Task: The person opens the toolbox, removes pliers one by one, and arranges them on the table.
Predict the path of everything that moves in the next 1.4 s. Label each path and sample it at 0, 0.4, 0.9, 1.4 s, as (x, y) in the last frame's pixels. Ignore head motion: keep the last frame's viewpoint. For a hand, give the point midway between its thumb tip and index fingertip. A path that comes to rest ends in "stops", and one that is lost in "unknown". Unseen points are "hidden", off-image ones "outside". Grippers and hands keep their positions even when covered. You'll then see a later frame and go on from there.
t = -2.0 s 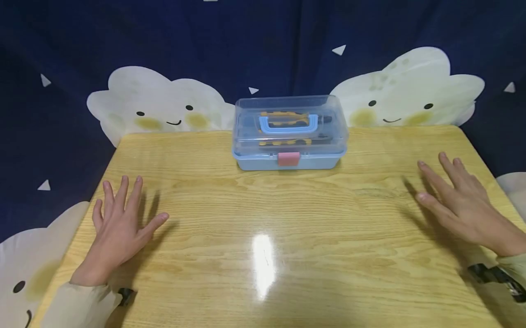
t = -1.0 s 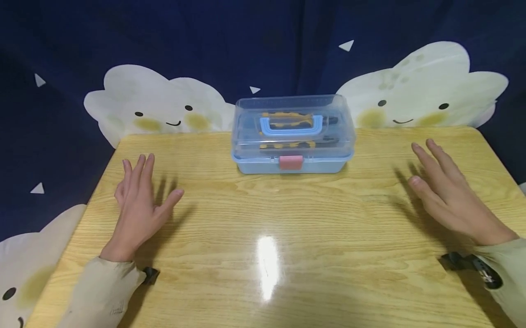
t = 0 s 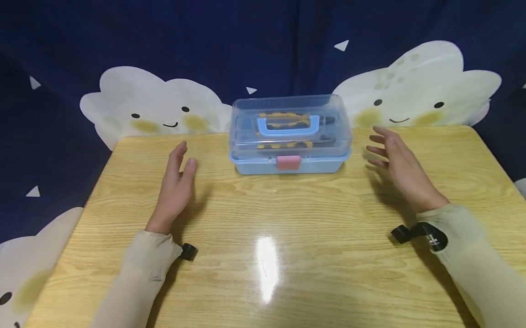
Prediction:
left hand: (193, 150) (209, 143) (212, 135) (228, 129)
right hand: (381, 130) (369, 127) (359, 124) (348, 120)

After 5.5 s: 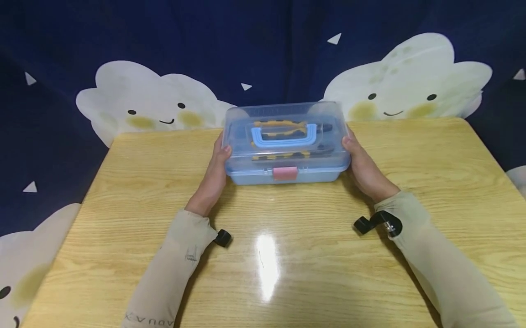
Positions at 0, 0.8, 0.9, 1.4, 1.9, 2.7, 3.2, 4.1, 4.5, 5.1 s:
blue plastic toolbox with clear lid: (285, 144) (286, 152) (287, 153) (289, 158) (290, 164) (290, 169) stops
left hand: (229, 136) (230, 142) (230, 143) (229, 149) (233, 162) (234, 171) (229, 161) (242, 164) (238, 167) (238, 168)
right hand: (341, 123) (343, 132) (343, 134) (346, 139) (349, 147) (353, 153) (366, 150) (322, 225) (307, 235) (296, 242)

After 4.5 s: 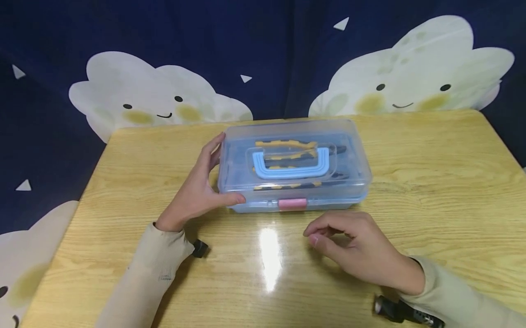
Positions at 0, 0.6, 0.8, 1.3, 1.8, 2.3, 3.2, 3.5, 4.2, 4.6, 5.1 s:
right hand: (310, 237) (299, 244) (297, 240) (299, 221) (299, 211) (295, 207) (296, 207) (295, 206) (296, 205) (297, 207) (298, 210)

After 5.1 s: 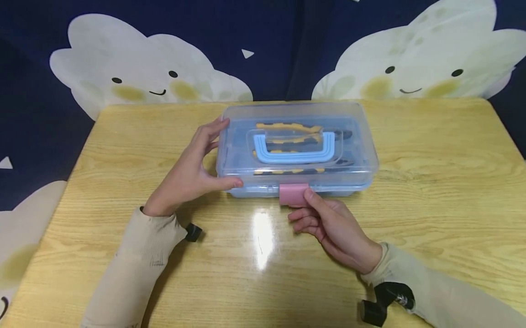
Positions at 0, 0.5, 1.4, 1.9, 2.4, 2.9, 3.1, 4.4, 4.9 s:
right hand: (299, 198) (296, 194) (293, 232) (324, 201) (370, 161) (373, 145) (370, 141) (353, 152) (351, 152)

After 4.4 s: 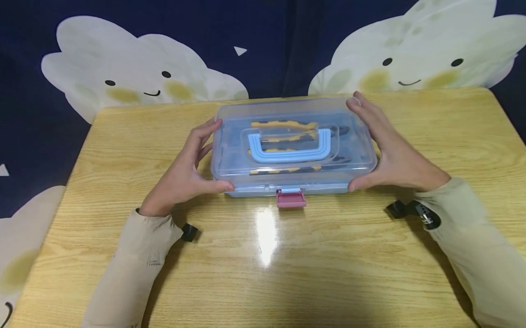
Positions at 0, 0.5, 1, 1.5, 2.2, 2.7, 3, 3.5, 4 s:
blue plastic toolbox with clear lid: (293, 148) (293, 148) (293, 150) (297, 159) stops
left hand: (231, 155) (230, 155) (230, 159) (232, 168) stops
right hand: (350, 149) (349, 149) (351, 153) (355, 162) stops

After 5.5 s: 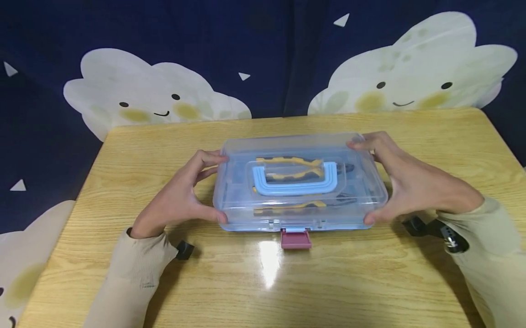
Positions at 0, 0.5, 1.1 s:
left hand: (230, 190) (229, 176) (226, 182)
right hand: (359, 186) (356, 164) (360, 157)

